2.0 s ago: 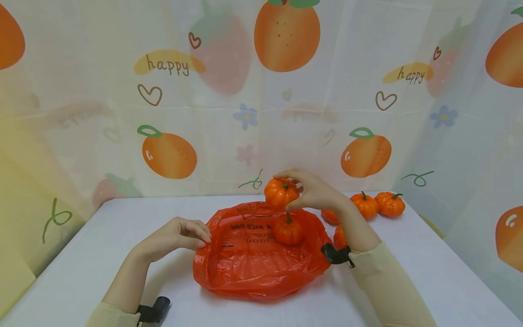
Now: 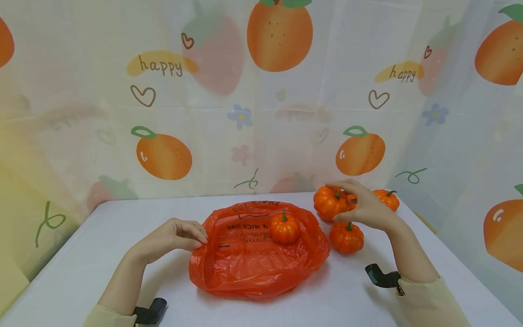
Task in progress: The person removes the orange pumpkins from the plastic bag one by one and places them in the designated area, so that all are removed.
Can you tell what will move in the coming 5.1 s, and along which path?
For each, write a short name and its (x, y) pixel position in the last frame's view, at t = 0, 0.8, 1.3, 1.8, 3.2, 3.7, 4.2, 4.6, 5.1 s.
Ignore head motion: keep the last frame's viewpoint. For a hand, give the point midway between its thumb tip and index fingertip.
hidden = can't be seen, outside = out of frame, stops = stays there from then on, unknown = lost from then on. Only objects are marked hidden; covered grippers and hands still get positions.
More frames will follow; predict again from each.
small orange pumpkin: (330, 203) (347, 207) (361, 203) (372, 206) (375, 219) (374, 222) stops
right hand: (321, 201) (336, 206) (350, 202) (361, 204) (365, 219) (363, 222) stops

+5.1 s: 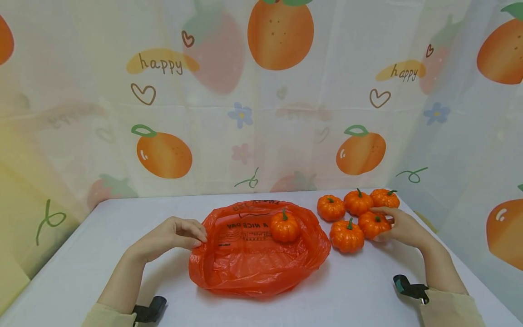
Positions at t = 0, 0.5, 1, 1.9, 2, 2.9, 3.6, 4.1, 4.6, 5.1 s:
right hand: (363, 224) (364, 215) (359, 197) (315, 174) (309, 174) (271, 184) (264, 203) (266, 210) (267, 218) (269, 226)

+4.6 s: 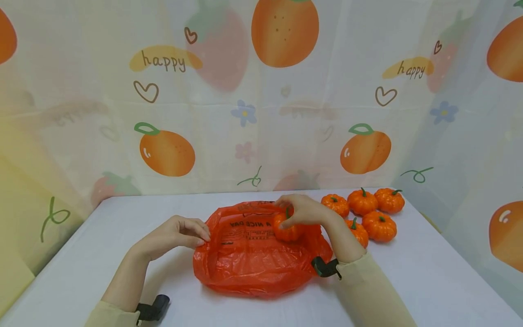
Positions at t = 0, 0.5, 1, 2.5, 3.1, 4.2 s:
small orange pumpkin: (288, 226) (287, 227) (286, 228) (285, 225) (288, 213) (334, 203)
right hand: (270, 217) (272, 225) (274, 229) (273, 223) (276, 209) (322, 195)

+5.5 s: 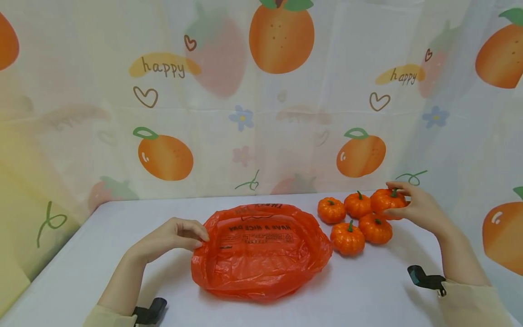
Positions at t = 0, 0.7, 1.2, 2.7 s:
small orange pumpkin: (388, 204) (405, 212) (408, 218) hidden
right hand: (375, 197) (392, 205) (393, 211) unknown

